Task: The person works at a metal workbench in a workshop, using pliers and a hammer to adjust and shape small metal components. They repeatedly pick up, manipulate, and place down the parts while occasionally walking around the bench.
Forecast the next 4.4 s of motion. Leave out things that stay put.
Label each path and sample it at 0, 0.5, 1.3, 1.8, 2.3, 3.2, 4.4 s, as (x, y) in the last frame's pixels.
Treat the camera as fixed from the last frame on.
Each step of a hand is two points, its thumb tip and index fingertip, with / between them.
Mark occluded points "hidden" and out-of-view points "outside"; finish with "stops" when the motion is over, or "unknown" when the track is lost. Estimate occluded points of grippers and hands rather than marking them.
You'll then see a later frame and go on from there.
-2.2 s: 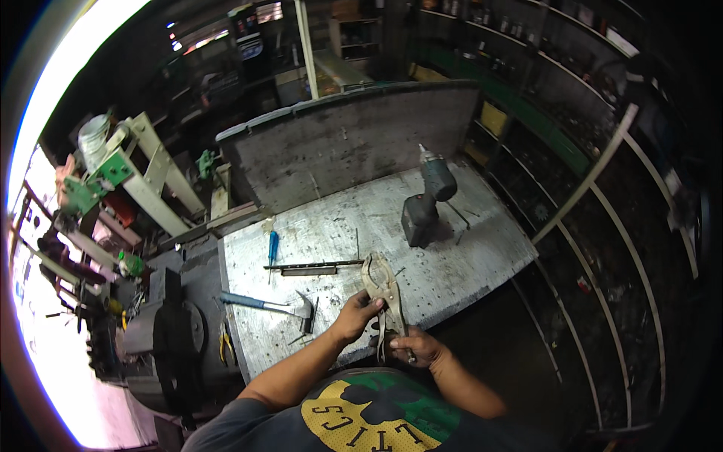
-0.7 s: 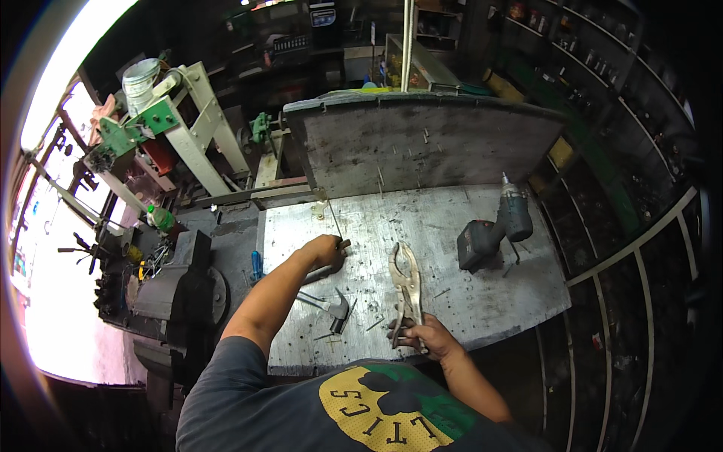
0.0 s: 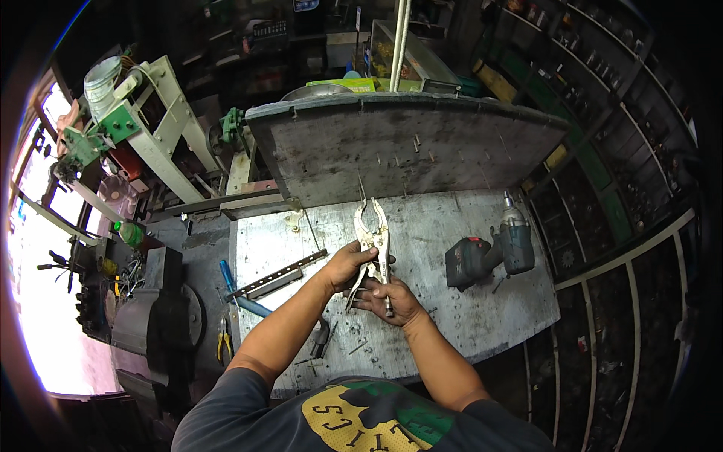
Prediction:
silver locking pliers: (375, 243) (369, 237) (373, 229) (373, 238) (361, 271) (365, 273) (370, 239)
left hand: (376, 250)/(384, 248) (371, 241)/(378, 242) (376, 238)/(384, 238) (380, 247)/(385, 249) (368, 270)/(374, 270) (366, 278)/(371, 268) (369, 238)/(372, 244)
right hand: (377, 294)/(359, 272) (372, 284)/(360, 270) (370, 278)/(368, 277) (378, 289)/(381, 293) (396, 311)/(400, 319) (406, 313)/(398, 336) (380, 291)/(361, 282)

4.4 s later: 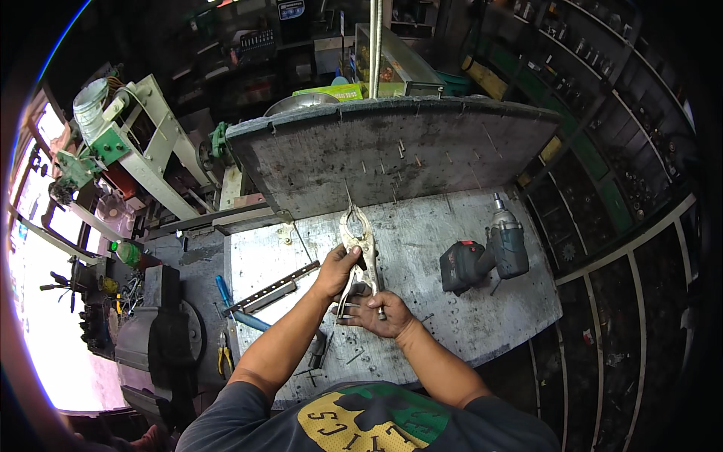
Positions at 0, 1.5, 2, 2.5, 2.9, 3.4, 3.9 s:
left hand: (360, 248)/(364, 253) (371, 251)/(379, 254) (373, 257)/(387, 264) (368, 258)/(382, 256) (367, 251)/(379, 254) (376, 246)/(375, 256) (373, 257)/(374, 246)
right hand: (373, 301)/(353, 292) (383, 305)/(373, 318) (367, 315)/(359, 314) (369, 314)/(343, 297) (366, 297)/(349, 291) (359, 291)/(357, 299) (376, 294)/(370, 298)

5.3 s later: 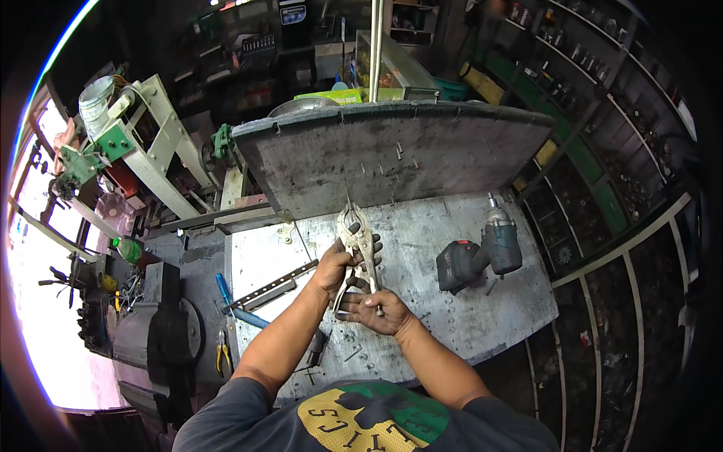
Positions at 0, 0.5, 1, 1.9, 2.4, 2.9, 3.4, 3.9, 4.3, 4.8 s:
silver locking pliers: (359, 247) (356, 232) (355, 231) (354, 234) (360, 233) (360, 234) (359, 234) (361, 234) (364, 232) (351, 240)
left hand: (355, 263)/(363, 228) (354, 241)/(361, 215) (365, 227)/(373, 234) (359, 238)/(366, 229) (375, 234)/(361, 220) (375, 238)/(361, 221) (379, 231)/(357, 222) (374, 236)/(359, 229) (363, 237)/(372, 235) (340, 215)/(356, 230)
right hand: (368, 303)/(345, 285) (364, 279)/(349, 267) (366, 262)/(351, 266) (361, 279)/(352, 283) (359, 285)/(363, 277) (363, 288)/(379, 279) (360, 290)/(367, 289) (370, 293)/(382, 282) (362, 289)/(366, 287) (370, 267)/(358, 279)

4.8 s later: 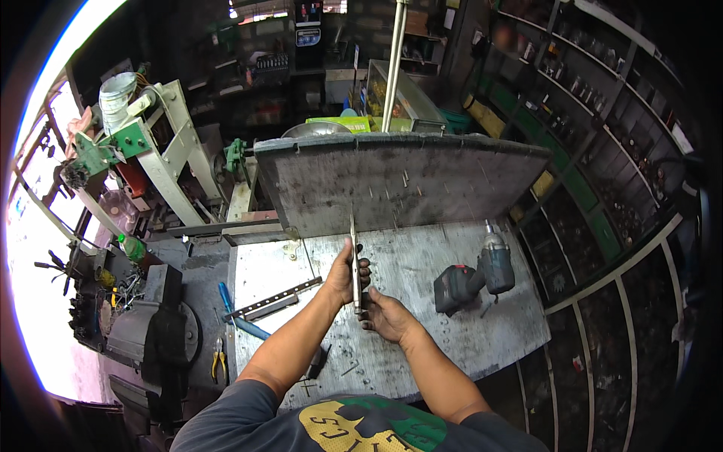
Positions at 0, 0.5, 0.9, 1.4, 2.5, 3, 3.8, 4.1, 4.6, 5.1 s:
silver locking pliers: (355, 263) (364, 259) (364, 278) (364, 333) (360, 281) (357, 268) (358, 268) (360, 267) (367, 269) (358, 270)
left hand: (346, 239)/(360, 254) (370, 252)/(383, 257) (375, 281)/(385, 291) (365, 349)/(375, 360) (364, 281)/(367, 289) (362, 268)/(369, 276) (373, 270)/(369, 281) (373, 280)/(350, 264) (371, 272)/(379, 272) (358, 260)/(373, 267)
right hand: (372, 289)/(360, 300) (363, 305)/(383, 288) (372, 311)/(363, 317) (372, 351)/(377, 358) (365, 319)/(353, 309) (360, 306)/(351, 299) (351, 297)/(349, 303) (358, 302)/(362, 305) (375, 314)/(381, 311) (351, 309)/(343, 313)

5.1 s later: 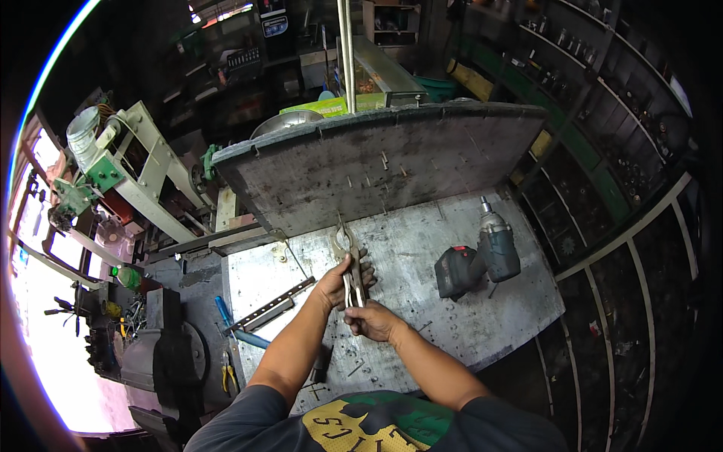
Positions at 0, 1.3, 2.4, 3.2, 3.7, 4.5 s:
right hand: (348, 308)/(341, 312) (349, 310)/(350, 309) (353, 290)/(346, 304) (373, 304)/(383, 296) (362, 298)/(351, 305) (355, 307)/(355, 310)

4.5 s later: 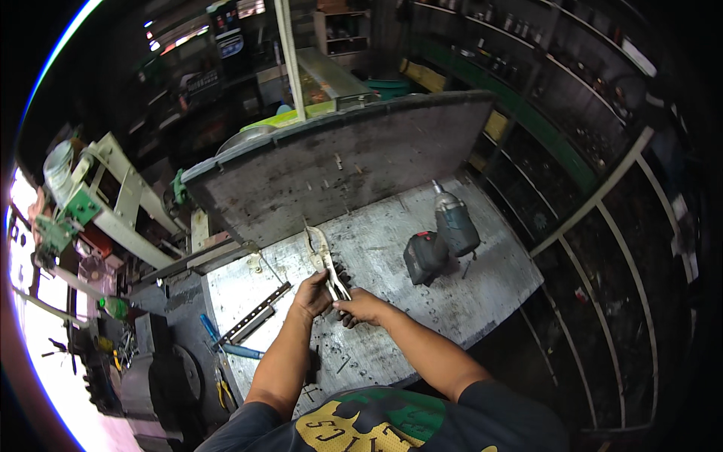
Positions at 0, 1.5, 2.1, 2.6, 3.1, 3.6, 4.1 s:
left hand: (325, 266)/(338, 265) (320, 254)/(326, 259) (332, 261)/(308, 256) (316, 248)/(330, 257) (306, 254)/(326, 253) (329, 262)/(325, 266) (338, 249)/(337, 252)
right hand: (333, 306)/(333, 308) (324, 292)/(338, 296) (331, 301)/(340, 288) (339, 276)/(330, 292) (323, 298)/(320, 305) (340, 309)/(344, 306) (343, 293)/(357, 299)

